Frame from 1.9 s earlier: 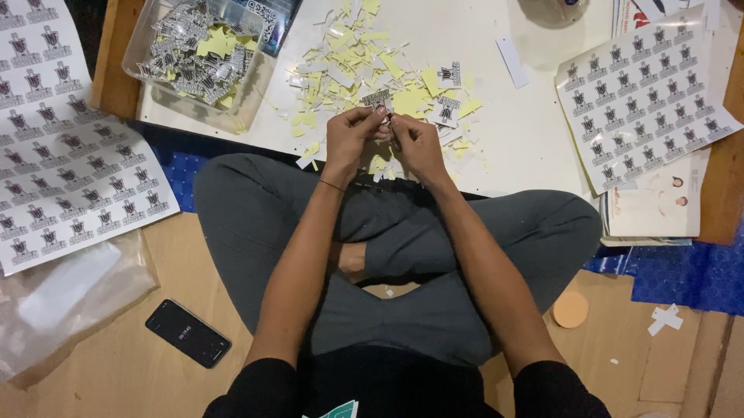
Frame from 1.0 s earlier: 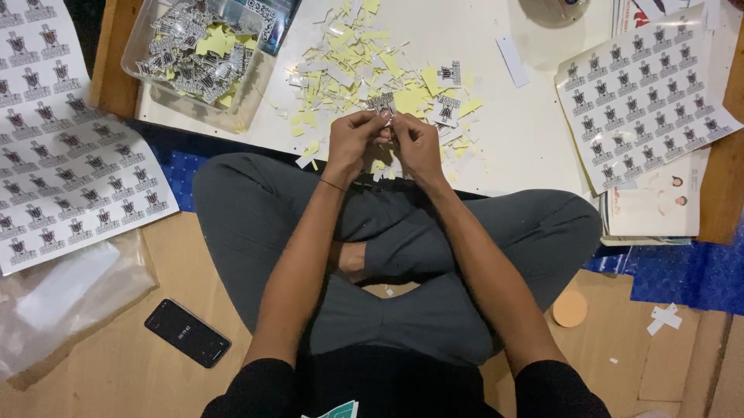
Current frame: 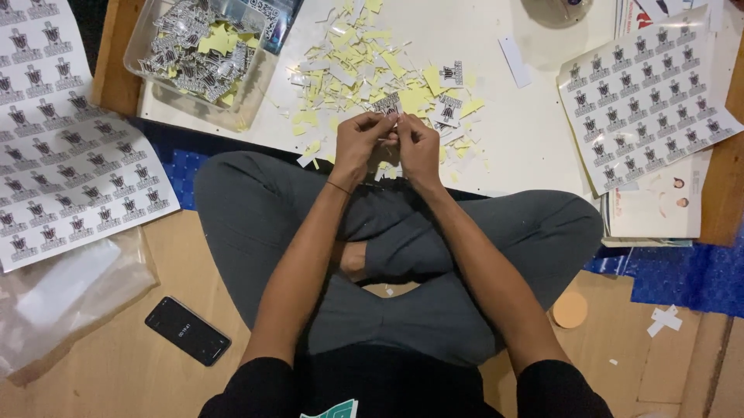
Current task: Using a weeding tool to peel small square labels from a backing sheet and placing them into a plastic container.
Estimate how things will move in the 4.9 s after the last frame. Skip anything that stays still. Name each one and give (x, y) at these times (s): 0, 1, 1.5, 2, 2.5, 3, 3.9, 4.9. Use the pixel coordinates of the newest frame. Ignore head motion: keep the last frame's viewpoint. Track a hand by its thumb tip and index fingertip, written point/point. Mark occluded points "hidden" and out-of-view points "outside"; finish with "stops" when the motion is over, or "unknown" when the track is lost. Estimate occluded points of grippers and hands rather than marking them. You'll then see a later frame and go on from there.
small printed cut-out label: (388, 106) (392, 109) (392, 103) (387, 101) (389, 101) (388, 101) (380, 122) (397, 123)
left hand: (394, 117)/(390, 122) (397, 119)/(391, 122) (385, 109)/(387, 118) (379, 104)/(383, 121) (379, 105)/(385, 122) (378, 106)/(384, 123) (381, 110)/(378, 99) (395, 115)/(389, 104)
right hand: (402, 114)/(389, 137) (401, 113)/(397, 117) (393, 113)/(389, 124) (393, 114)/(395, 146) (397, 113)/(393, 143) (389, 116)/(390, 143) (397, 118)/(397, 115) (399, 110)/(396, 106)

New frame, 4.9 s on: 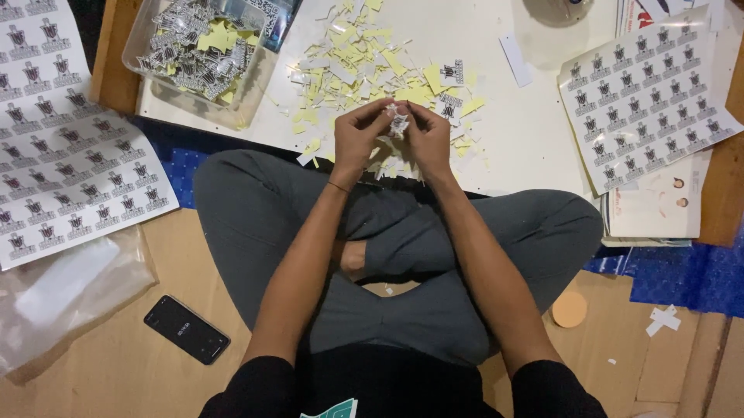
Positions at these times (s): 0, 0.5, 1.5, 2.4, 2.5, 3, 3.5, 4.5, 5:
small printed cut-out label: (398, 121) (395, 118) (389, 113) (377, 109) (376, 108) (379, 108) (380, 109) (388, 121) (389, 121)
left hand: (395, 112)/(389, 101) (389, 106)/(384, 100) (378, 103)/(373, 95) (393, 112)/(383, 94) (388, 108)/(379, 93) (387, 110)/(381, 97) (387, 110)/(382, 100) (389, 110)/(380, 109) (385, 109)/(378, 104)
right hand: (399, 108)/(396, 104) (406, 114)/(389, 118) (412, 101)/(398, 103) (397, 111)/(396, 114) (395, 111)/(392, 112) (397, 109)/(401, 143) (395, 111)/(408, 146) (397, 109)/(383, 118) (399, 113)/(385, 123)

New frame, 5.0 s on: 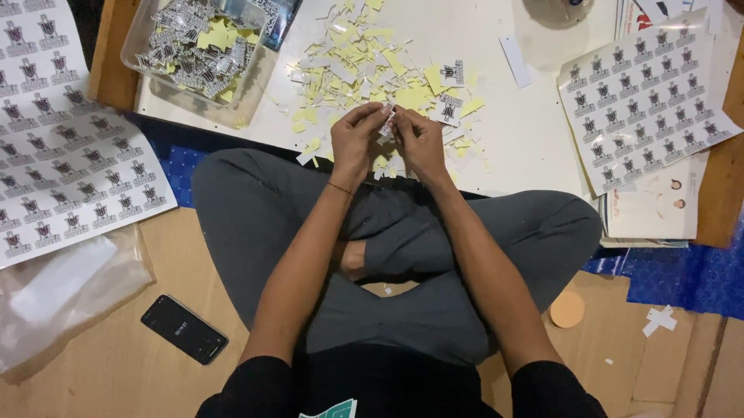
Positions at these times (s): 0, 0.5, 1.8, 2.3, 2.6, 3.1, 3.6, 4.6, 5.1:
left hand: (385, 109)/(377, 104) (387, 108)/(378, 105) (391, 111)/(383, 106) (386, 110)/(383, 103) (389, 113)/(386, 106) (389, 116)/(388, 109) (391, 119)/(388, 111) (398, 127)/(379, 90) (390, 119)/(390, 114)
right hand: (398, 113)/(384, 123) (399, 108)/(388, 127) (401, 110)/(389, 102) (399, 109)/(388, 131) (398, 108)/(391, 133) (398, 110)/(386, 122) (397, 113)/(389, 127) (394, 117)/(392, 115) (406, 113)/(404, 116)

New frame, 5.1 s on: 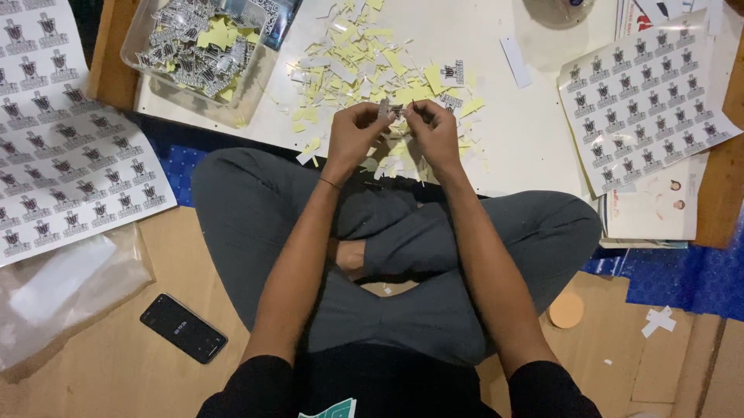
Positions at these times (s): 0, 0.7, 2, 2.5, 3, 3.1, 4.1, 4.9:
small printed cut-out label: (388, 111) (370, 93) (373, 98) (386, 97) stops
left hand: (390, 118)/(390, 113) (375, 100)/(378, 117) (379, 106)/(383, 121) (389, 108)/(389, 114) (381, 107)/(381, 106) stops
right hand: (406, 112)/(404, 115) (397, 111)/(385, 126) (394, 112)/(385, 134) (395, 114)/(392, 117) (399, 114)/(393, 136) (396, 118)/(392, 138) (396, 114)/(406, 147) (396, 117)/(393, 114)

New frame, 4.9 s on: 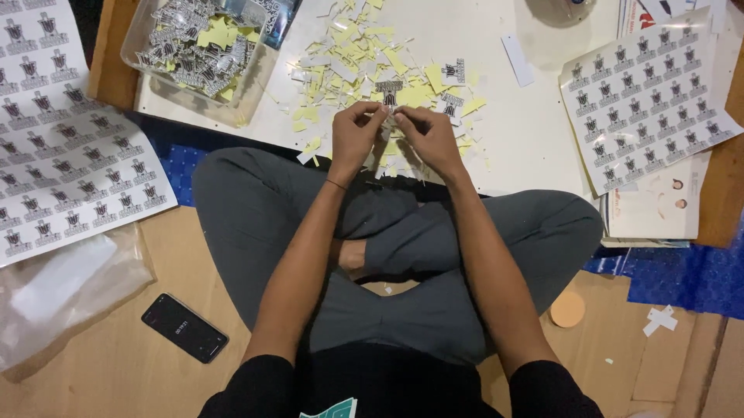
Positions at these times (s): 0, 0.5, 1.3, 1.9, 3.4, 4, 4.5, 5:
small printed cut-out label: (389, 93) (397, 101) (402, 105) hidden hidden hidden hidden hidden
square printed label with yellow backing: (415, 95) (415, 95) (415, 95) (415, 95) (423, 57) (458, 5) (419, 75) (430, 106)
small dark metal weeding tool: hidden hidden hidden hidden (470, 86) (471, 89) (485, 106) (502, 127)
left hand: (384, 111)/(385, 110) (392, 118)/(390, 116) (391, 117)/(392, 114) (263, 31)/(270, 24) (418, 69)/(397, 45) (461, 12)/(437, 7) (400, 64)/(400, 52) (421, 104)/(423, 86)
right hand: (397, 117)/(394, 114) (410, 104)/(407, 104) (416, 101)/(415, 102) (448, 110)/(443, 108) (439, 98)/(471, 87) (434, 99)/(484, 84) (451, 101)/(481, 103) (492, 115)/(485, 123)

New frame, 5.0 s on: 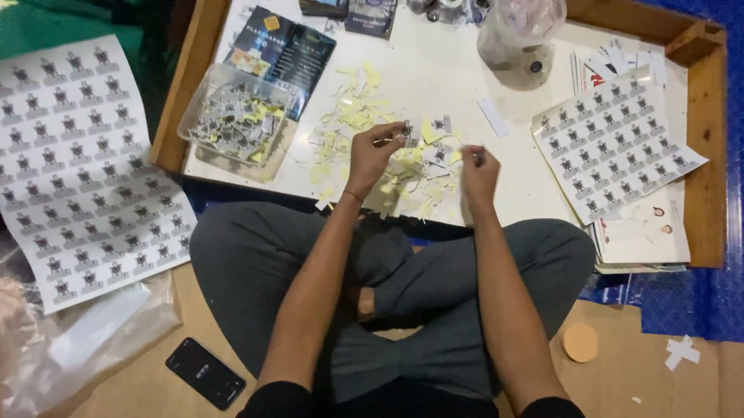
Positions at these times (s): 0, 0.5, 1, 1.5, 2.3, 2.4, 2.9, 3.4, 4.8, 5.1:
square printed label with yellow backing: (406, 134) (415, 114) (415, 91) (410, 91) (411, 83) (411, 82) (412, 80) (413, 81) (422, 92) (424, 96)
small dark metal weeding tool: (478, 157) (428, 142) (422, 139) (412, 137) (412, 132) (412, 131) (412, 132) (411, 135) (418, 140) (420, 142)
left hand: (403, 139)/(404, 123) (405, 141)/(408, 131) (405, 127)/(401, 113) (402, 125)/(397, 111) (404, 123)/(397, 109) (404, 122)/(397, 109) (407, 121)/(398, 104) (407, 122)/(397, 105) (414, 131)/(406, 111) (414, 134)/(407, 115)
right hand: (467, 147)/(463, 155) (410, 134)/(412, 150) (420, 136)/(406, 135) (417, 141)/(410, 128) (416, 130)/(402, 124) (417, 131)/(398, 135) (418, 128)/(400, 138) (418, 133)/(402, 135) (423, 129)/(421, 118) (427, 129)/(427, 118)

